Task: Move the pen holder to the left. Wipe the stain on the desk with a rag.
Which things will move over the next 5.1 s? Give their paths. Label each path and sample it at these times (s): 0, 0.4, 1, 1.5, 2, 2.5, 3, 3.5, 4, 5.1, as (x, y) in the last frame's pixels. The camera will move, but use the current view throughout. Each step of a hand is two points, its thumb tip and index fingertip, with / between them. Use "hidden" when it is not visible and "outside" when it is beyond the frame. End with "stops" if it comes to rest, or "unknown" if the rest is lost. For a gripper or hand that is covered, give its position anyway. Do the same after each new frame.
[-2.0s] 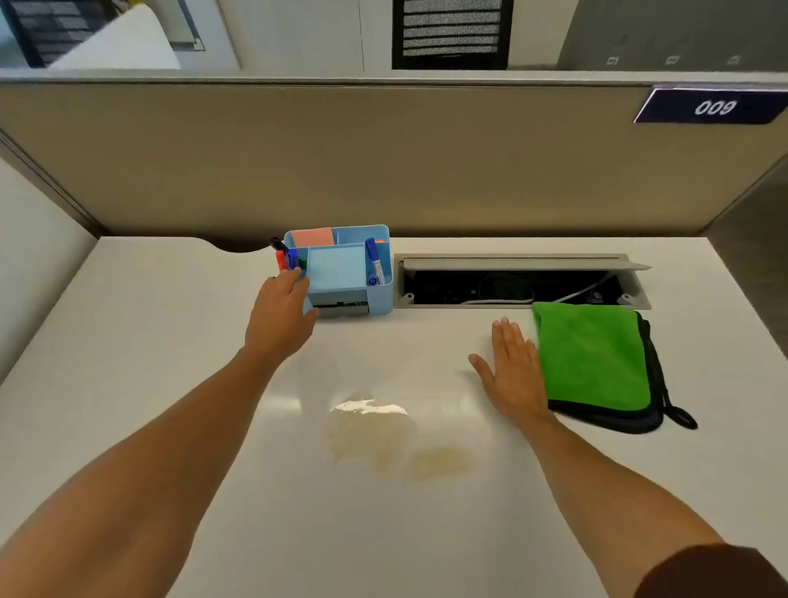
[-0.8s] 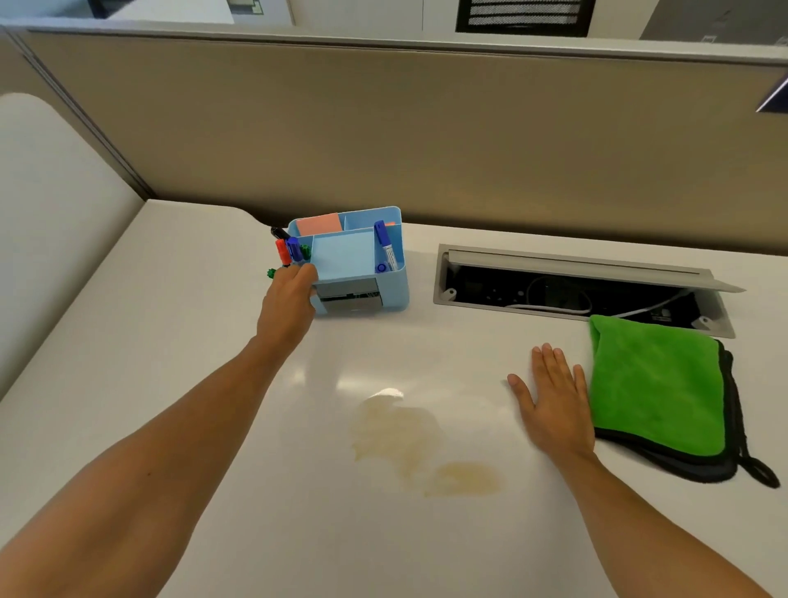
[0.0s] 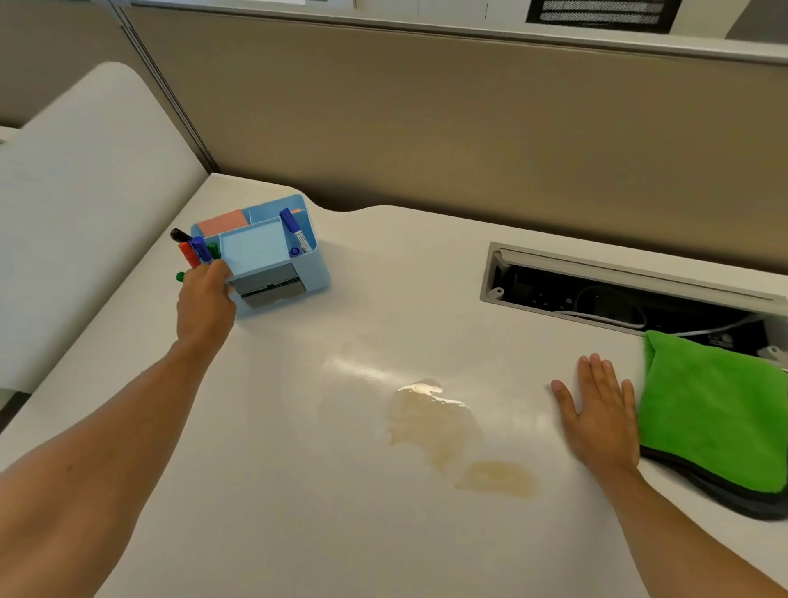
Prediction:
green rag with black trim: (720, 419) (720, 419) (720, 419) (720, 419) (725, 422) (599, 441) (638, 453) (470, 448) (522, 387) (426, 337)
left hand: (224, 288)/(227, 280) (236, 293)/(239, 285) (293, 337)/(288, 319) (338, 418)/(325, 390) (339, 416)/(324, 385) (340, 415)/(324, 385) (341, 417)/(326, 387) (337, 416)/(324, 386) (333, 414)/(326, 387) (331, 413)/(325, 385)
right hand: (559, 385)/(587, 361) (559, 385)/(587, 361) (562, 385)/(589, 361) (613, 405)/(643, 387) (681, 444)/(701, 418) (549, 452)/(557, 406) (587, 454)/(594, 414) (431, 465)/(437, 414) (477, 396)/(479, 357) (403, 367)/(389, 340)

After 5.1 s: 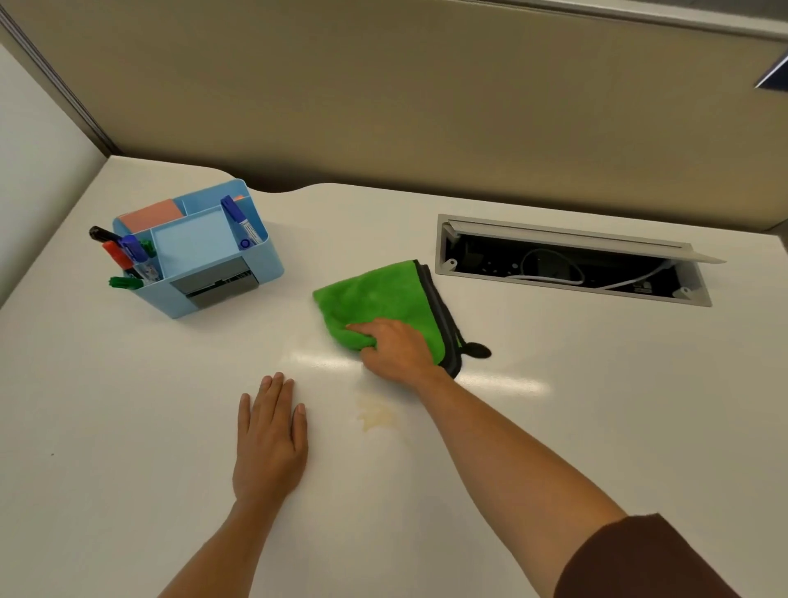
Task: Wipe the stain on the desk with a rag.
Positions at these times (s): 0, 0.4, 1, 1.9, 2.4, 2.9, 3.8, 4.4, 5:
green rag with black trim: (388, 316) (542, 324) (477, 371) (366, 391) (421, 324) (381, 341) (510, 367) (421, 413) (392, 393)
left hand: (298, 408)/(287, 381) (300, 407)/(286, 378) (298, 409)/(285, 381) (285, 417)/(279, 382) (285, 415)/(278, 380) (285, 416)/(278, 383) (287, 414)/(279, 381) (387, 385)/(368, 361) (436, 407)/(418, 361)
right hand: (369, 349)/(349, 324) (498, 332)/(498, 305) (450, 392)/(440, 357) (316, 423)/(315, 383) (375, 324)/(377, 298) (355, 368)/(340, 339) (455, 363)/(461, 338) (440, 397)/(450, 381) (540, 411)/(548, 392)

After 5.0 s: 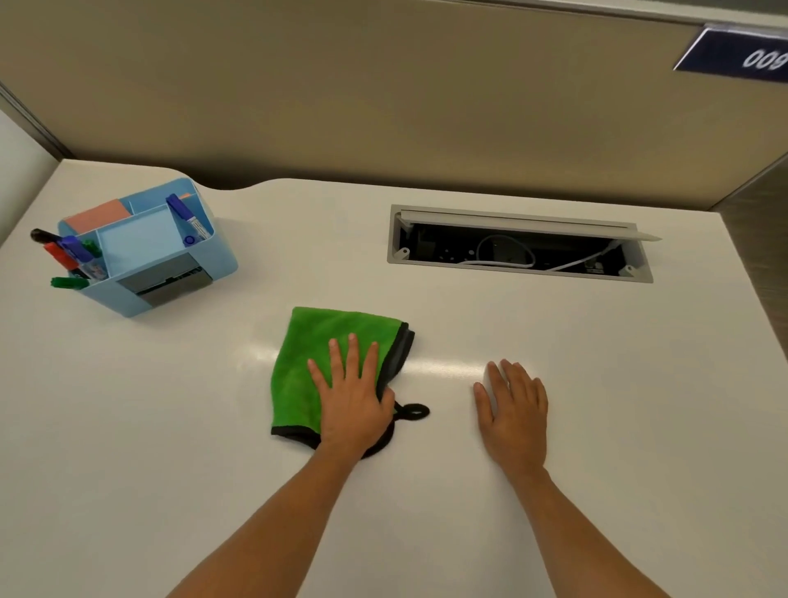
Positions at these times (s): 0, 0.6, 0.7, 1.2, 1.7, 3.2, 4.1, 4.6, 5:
green rag with black trim: (337, 377) (299, 328) (335, 318) (363, 291) (276, 327) (317, 393) (426, 414) (539, 374) (596, 338)
left hand: (385, 390)/(369, 348) (340, 327)/(331, 301) (375, 325)/(369, 299) (402, 307)/(398, 277) (322, 325)/(299, 294) (367, 397)/(346, 362) (455, 442)/(443, 403) (335, 376)/(323, 353) (336, 375)/(324, 353)
right hand: (484, 389)/(495, 371) (482, 388)/(495, 370) (481, 387)/(495, 369) (484, 387)/(495, 367) (484, 388)/(495, 369) (480, 396)/(491, 373) (468, 402)/(472, 398) (575, 351)/(573, 339) (632, 317)/(649, 310)

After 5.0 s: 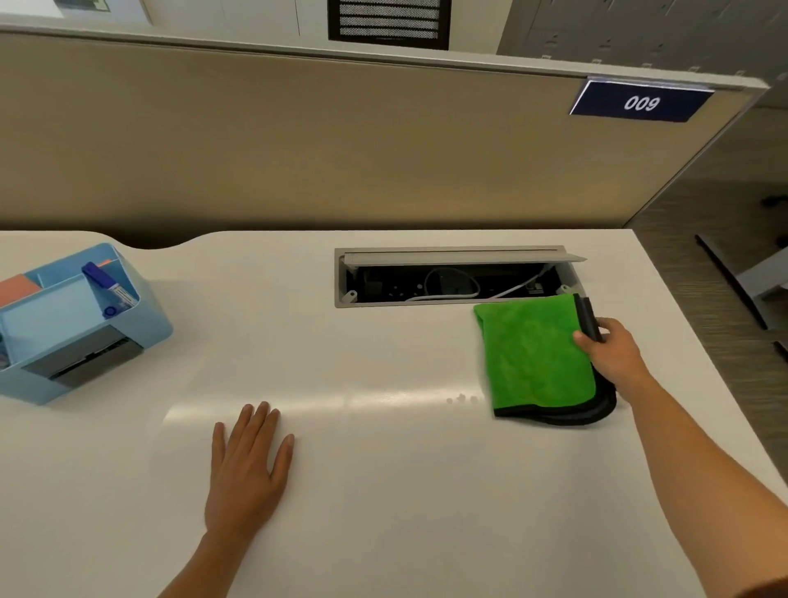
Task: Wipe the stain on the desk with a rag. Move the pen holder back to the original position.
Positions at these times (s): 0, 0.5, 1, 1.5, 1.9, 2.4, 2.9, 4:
light blue pen holder with markers: (59, 324) (59, 324) (59, 324) (59, 324) (58, 320) (76, 311) (210, 273) (264, 272)
left hand: (287, 439)/(275, 413) (285, 440)/(274, 411) (282, 440)/(273, 413) (84, 374)/(58, 342) (56, 365)/(46, 350) (66, 352)/(64, 345) (199, 298)/(199, 293) (257, 347)/(260, 320)
right hand: (572, 336)/(586, 327) (516, 358)/(530, 336) (413, 417)/(426, 387) stops

